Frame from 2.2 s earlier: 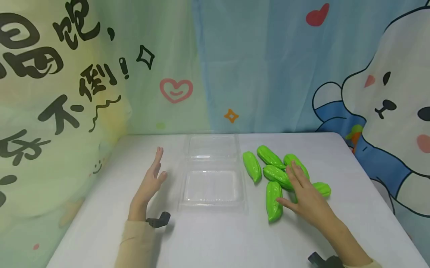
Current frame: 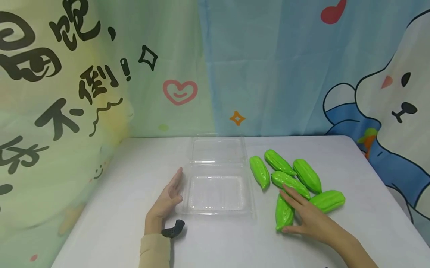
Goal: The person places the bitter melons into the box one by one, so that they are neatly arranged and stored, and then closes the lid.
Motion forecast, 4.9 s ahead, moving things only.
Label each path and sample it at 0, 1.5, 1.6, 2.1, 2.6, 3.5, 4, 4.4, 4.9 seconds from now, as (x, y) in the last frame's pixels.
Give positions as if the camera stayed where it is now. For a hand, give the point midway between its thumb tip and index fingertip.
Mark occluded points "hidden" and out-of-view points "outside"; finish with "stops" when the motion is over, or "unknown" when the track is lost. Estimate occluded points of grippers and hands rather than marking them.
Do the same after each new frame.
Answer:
green bitter melon: (284, 211) (281, 210) (281, 209) (278, 208) (277, 207) (277, 204) (278, 204) stops
right hand: (283, 207) (281, 206) (281, 206) (277, 204) (275, 204) (279, 200) stops

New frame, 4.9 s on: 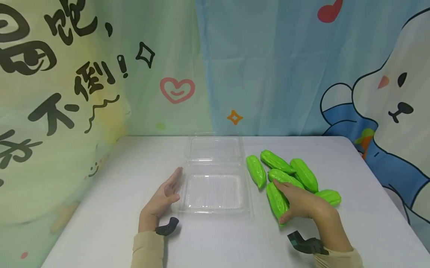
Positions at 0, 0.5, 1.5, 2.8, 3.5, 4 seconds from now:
green bitter melon: (277, 202) (276, 199) (272, 188) (254, 175) (232, 172) (209, 171)
right hand: (278, 198) (278, 195) (274, 184) (259, 174) (238, 171) (216, 169)

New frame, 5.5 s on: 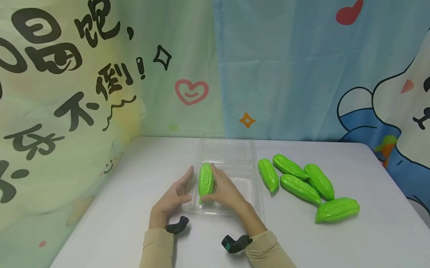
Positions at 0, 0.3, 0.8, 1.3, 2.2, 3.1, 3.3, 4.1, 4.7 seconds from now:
right hand: (212, 179) (211, 181) (211, 183) (210, 183) (210, 183) (208, 187) (208, 187) (209, 186) (219, 177)

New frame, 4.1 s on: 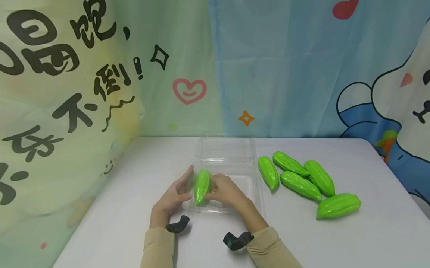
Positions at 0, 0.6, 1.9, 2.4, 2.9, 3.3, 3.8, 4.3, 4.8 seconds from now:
right hand: (208, 185) (219, 176) (268, 162) (268, 164) (271, 164) (268, 165) (269, 167) stops

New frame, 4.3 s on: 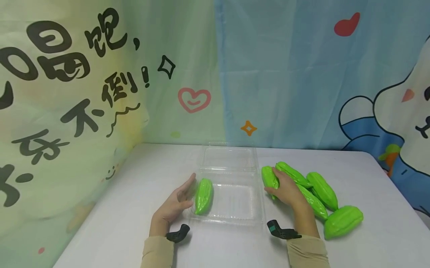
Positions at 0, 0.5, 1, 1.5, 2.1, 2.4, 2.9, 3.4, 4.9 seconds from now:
green bitter melon: (270, 181) (270, 181) (270, 181) (270, 180) (272, 176) (272, 174) (265, 169) (253, 171) (224, 190)
right hand: (273, 176) (274, 176) (275, 176) (275, 176) (277, 172) (276, 170) (270, 164) (258, 166) (228, 186)

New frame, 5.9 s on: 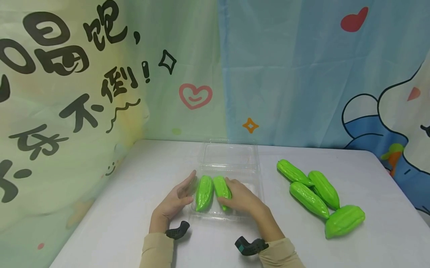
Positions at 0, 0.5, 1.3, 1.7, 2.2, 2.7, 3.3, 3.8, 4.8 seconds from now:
right hand: (227, 187) (228, 189) (225, 189) (225, 189) (224, 189) (225, 189) (229, 183) (253, 168) (306, 183)

